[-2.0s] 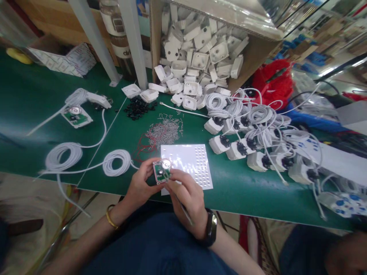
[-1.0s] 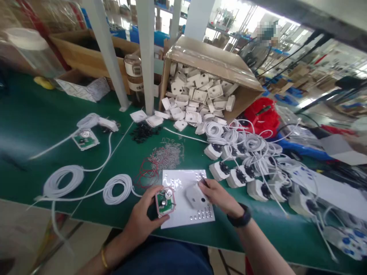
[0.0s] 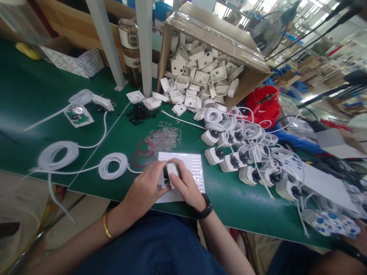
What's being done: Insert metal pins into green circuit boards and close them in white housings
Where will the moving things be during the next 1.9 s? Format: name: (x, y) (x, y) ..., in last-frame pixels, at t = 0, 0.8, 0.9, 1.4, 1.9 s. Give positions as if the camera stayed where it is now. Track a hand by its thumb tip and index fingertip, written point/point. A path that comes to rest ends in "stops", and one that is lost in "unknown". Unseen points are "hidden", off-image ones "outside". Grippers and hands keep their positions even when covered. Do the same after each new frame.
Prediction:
white plastic housing cover: (173, 173) (167, 181) (167, 181) (161, 176) (159, 173)
left hand: (167, 182)/(167, 165) (163, 191)/(164, 168) (163, 190)/(164, 169) (163, 185)/(160, 164) (154, 164)/(158, 166)
right hand: (172, 174)/(169, 162) (167, 179)/(166, 169) (166, 180)/(166, 169) (161, 182)/(165, 164) unknown

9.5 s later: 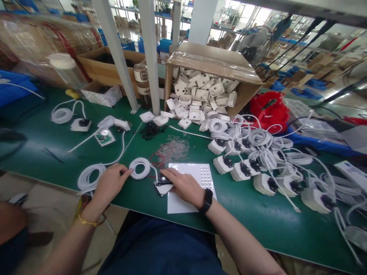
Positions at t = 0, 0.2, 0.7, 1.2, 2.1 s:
white camera housing with green circuit board and coiled cable: (164, 184) (165, 187) (183, 183) (260, 213) (311, 215)
white plastic housing cover: (165, 189) (165, 193) (181, 188) (243, 209) hidden
left hand: (133, 169)/(127, 175) (110, 171)/(107, 175) (120, 151)/(116, 151) (227, 150)/(224, 153) (243, 181)/(246, 162)
right hand: (172, 188)/(161, 172) (169, 195)/(164, 178) (184, 195)/(187, 174) (244, 216)/(258, 205) (306, 217)/(329, 214)

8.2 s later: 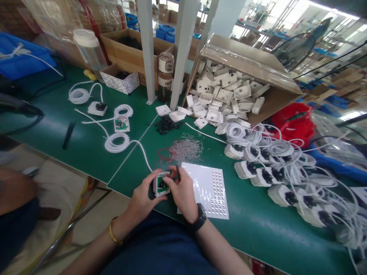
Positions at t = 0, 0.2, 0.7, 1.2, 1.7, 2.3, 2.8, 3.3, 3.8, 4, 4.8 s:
black tweezers: (178, 173) (180, 173) (184, 167) (163, 154) (162, 149) (167, 143) (166, 140) (194, 133) (199, 132) (213, 139) (257, 192)
white camera housing with green circuit board and coiled cable: (162, 184) (162, 185) (163, 186) (164, 187) (165, 184) (164, 185) (165, 185) (165, 185) (165, 185) (165, 185) (175, 187)
left hand: (164, 195)/(158, 173) (163, 196)/(160, 174) (163, 195)/(165, 178) (165, 196)/(163, 175) (166, 195)/(168, 176) (167, 194)/(165, 172) (167, 194)/(165, 172) (168, 195)/(163, 173) (169, 195)/(163, 172) (168, 195)/(163, 173) (178, 194)/(173, 175)
right hand: (168, 177)/(167, 174) (169, 178)/(170, 175) (178, 169)/(176, 170) (166, 159)/(167, 159) (160, 156)/(164, 156) (163, 150)/(165, 152) (163, 144)/(163, 147) (185, 137)/(188, 142) (195, 137)/(196, 140) (205, 141)/(207, 145) (249, 195)/(251, 196)

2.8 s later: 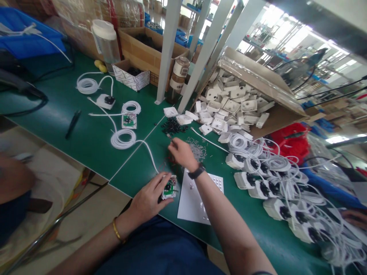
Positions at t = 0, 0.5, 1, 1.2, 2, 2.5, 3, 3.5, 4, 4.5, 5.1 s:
black tweezers: (174, 143) (207, 140) (208, 139) (223, 148) (254, 203) (261, 198) (178, 188) (192, 174) (190, 167) (179, 169) (181, 165)
white camera housing with green circuit board and coiled cable: (169, 188) (169, 188) (169, 188) (169, 188) (177, 191) (182, 187) (176, 187) (178, 186) (177, 187) (178, 189) (179, 192)
left hand: (170, 198)/(170, 175) (171, 198)/(169, 175) (172, 199)/(169, 175) (172, 198)/(168, 175) (180, 198)/(176, 178) (184, 199)/(177, 171) (183, 195)/(182, 177) (182, 200)/(180, 176) (180, 204)/(172, 171) (181, 207)/(169, 183) (178, 205)/(176, 181)
right hand: (170, 146)/(170, 149) (198, 143)/(200, 148) (203, 144)/(204, 146) (215, 149)/(216, 153) (246, 206)/(248, 207) (254, 198)/(253, 200) (181, 197)/(179, 197) (190, 179)/(190, 181) (182, 174)/(184, 177) (177, 173)/(181, 178) (181, 174)/(184, 175)

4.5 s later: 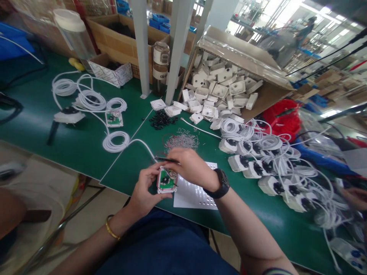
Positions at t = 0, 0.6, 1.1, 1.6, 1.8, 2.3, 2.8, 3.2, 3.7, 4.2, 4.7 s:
black tweezers: (166, 160) (169, 155) (180, 174) (182, 182) (182, 183) (186, 185) (185, 124) (187, 142) (190, 176) (166, 188) (163, 179)
left hand: (172, 196)/(158, 175) (170, 195)/(166, 172) (169, 193)/(162, 170) (162, 179)/(164, 168) (161, 186)/(164, 166) (164, 188)/(164, 165) (162, 188)/(164, 166) (163, 187)/(167, 166) (166, 187)/(167, 165) (167, 187)/(169, 167) (167, 188)/(169, 168)
right hand: (165, 164)/(169, 168) (169, 165)/(173, 165) (175, 179)/(171, 182) (173, 184)/(169, 181) (173, 185)/(169, 180) (179, 188)/(177, 181) (180, 126)/(180, 128) (177, 123)/(175, 121) (177, 181)/(176, 178) (174, 184)/(168, 182) (173, 179)/(172, 179)

